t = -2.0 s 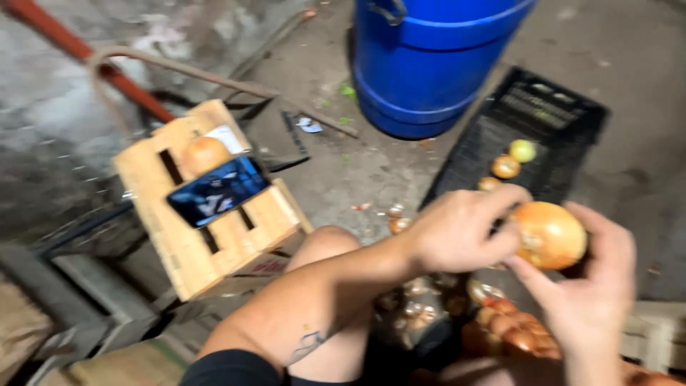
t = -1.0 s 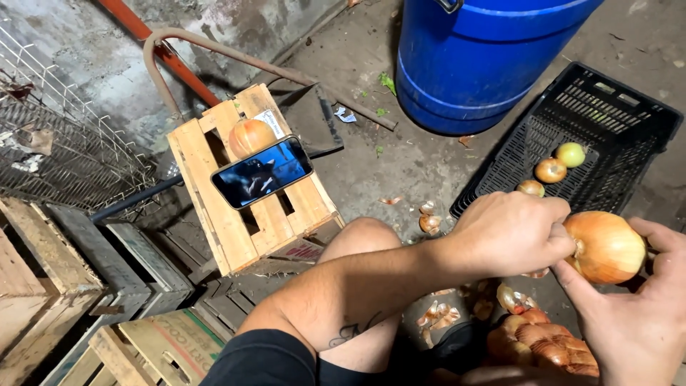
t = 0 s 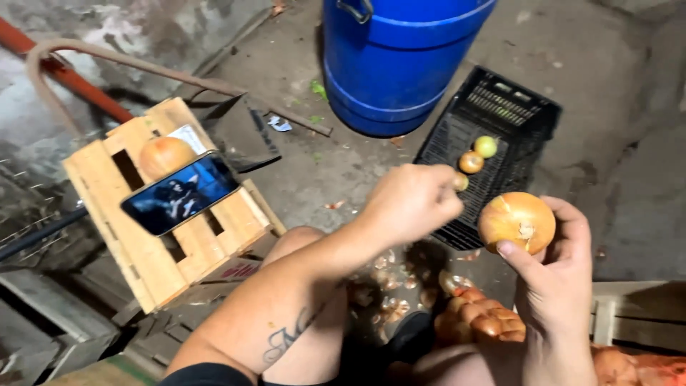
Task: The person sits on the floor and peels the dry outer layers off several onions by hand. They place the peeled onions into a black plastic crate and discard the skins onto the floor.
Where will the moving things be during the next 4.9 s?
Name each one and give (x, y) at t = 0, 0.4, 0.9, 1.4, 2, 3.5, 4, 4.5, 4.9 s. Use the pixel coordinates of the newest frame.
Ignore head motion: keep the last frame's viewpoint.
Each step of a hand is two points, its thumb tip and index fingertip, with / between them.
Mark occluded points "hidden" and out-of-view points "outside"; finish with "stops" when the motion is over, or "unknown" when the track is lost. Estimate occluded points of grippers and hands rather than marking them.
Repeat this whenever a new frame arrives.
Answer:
piece of dry brown onion skin: hidden hidden hidden hidden hidden hidden (466, 206) (478, 214) (475, 204)
left hand: (446, 195)/(444, 200) (486, 218)/(487, 190) (465, 214)/(459, 214) (466, 201)/(439, 209) (478, 202)/(480, 194) (460, 225)/(453, 217) (473, 207)/(464, 222) (479, 221)/(478, 217) (478, 204)/(468, 209)
right hand: (502, 245)/(547, 203) (483, 247)/(532, 203) (475, 248)/(524, 203) (503, 248)/(552, 205) (488, 251)/(543, 199) (472, 240)/(526, 205) (502, 239)/(537, 205) (490, 243)/(533, 208) (505, 244)/(537, 207)

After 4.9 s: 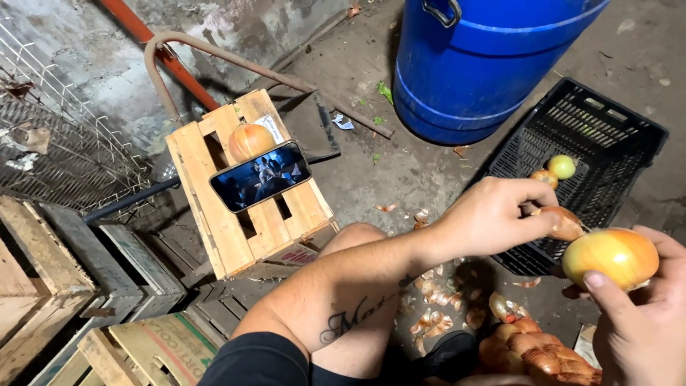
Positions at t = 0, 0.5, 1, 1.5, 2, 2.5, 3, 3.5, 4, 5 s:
large yellow onion: (611, 259) (624, 262) (615, 266) (613, 268) (624, 274) (609, 271) (596, 261) (607, 264) (602, 265) (598, 263)
piece of dry brown onion skin: (562, 222) (580, 233) (566, 230) (557, 232) (531, 188) hidden hidden hidden hidden hidden
left hand: (567, 223)/(552, 227) (592, 261)/(584, 243) (583, 246)/(574, 248) (584, 254)/(585, 245) (550, 207)/(553, 189) (586, 305)/(632, 226) (586, 251)/(607, 223) (594, 291)/(606, 225) (583, 295)/(600, 230) (572, 279)/(597, 226)
right hand: (590, 270)/(635, 236) (637, 289)/(632, 228) (617, 286)/(624, 230) (615, 280)/(625, 232) (635, 292)/(624, 235) outside/(587, 242) (644, 268)/(572, 251) (665, 267)/(583, 253) (633, 263)/(571, 253) (626, 264)/(586, 248)

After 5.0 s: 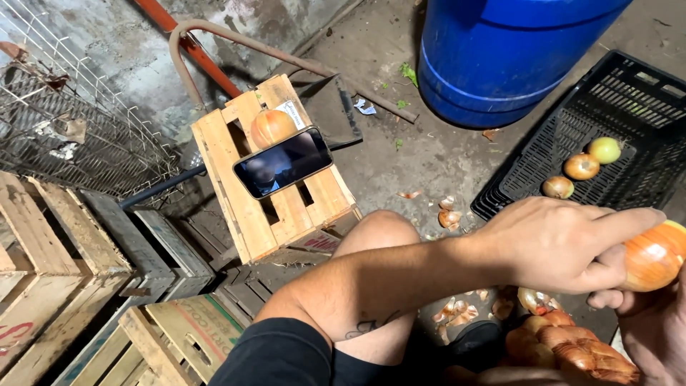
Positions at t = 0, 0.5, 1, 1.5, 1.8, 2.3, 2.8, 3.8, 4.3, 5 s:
large yellow onion: (650, 255) (653, 253) (651, 252) (647, 254) (651, 260) (661, 267) (657, 282) (656, 262) (614, 270) (626, 238)
left hand: (619, 273)/(651, 214) (637, 269)/(629, 230) (619, 248)/(612, 235) (599, 228)/(591, 222) (602, 216)/(580, 214) (645, 264)/(604, 237) (637, 266)/(615, 268) (645, 305)/(683, 220) (639, 262)/(654, 248) (628, 289)/(647, 202)
right hand: (683, 257)/(634, 238) (676, 260)/(638, 235) (684, 266)/(638, 236) outside/(629, 235) outside/(630, 237) outside/(654, 231) (683, 279)/(650, 238) (679, 259)/(665, 230) (667, 250)/(624, 255) (680, 248)/(644, 230)

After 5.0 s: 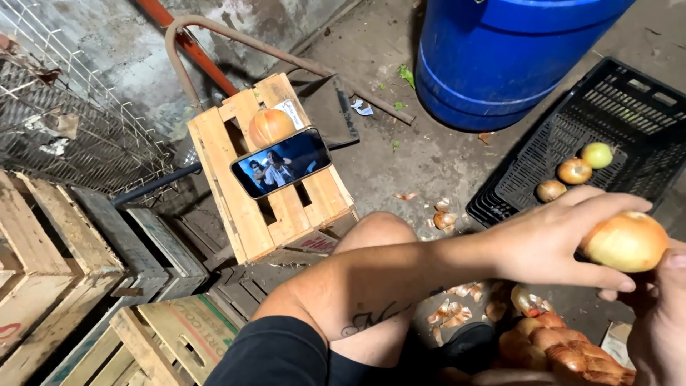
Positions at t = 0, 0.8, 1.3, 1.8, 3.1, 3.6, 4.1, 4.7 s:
large yellow onion: (624, 241) (623, 231) (625, 253) (623, 251) (620, 252) stops
left hand: (628, 291)/(646, 206) (634, 253)/(640, 198) (632, 302)/(666, 215) (634, 297)/(661, 216) (634, 296)/(658, 222) (629, 297)/(655, 227) (631, 301)/(652, 233) (635, 297)/(653, 231)
right hand: (675, 252)/(640, 234) (640, 251)/(626, 232) unknown

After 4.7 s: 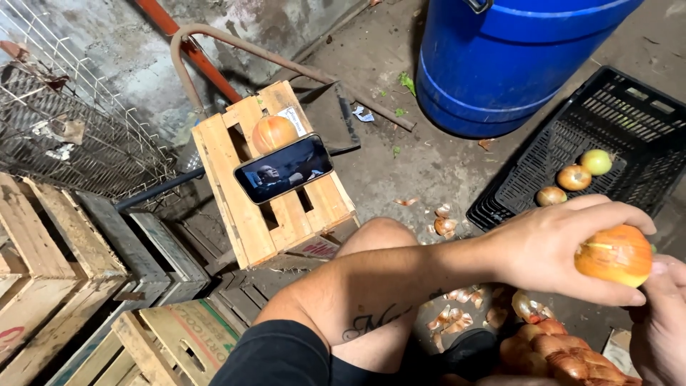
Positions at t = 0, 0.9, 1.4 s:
right hand: (653, 262)/(634, 264) (636, 261)/(626, 267) (636, 261)/(617, 255)

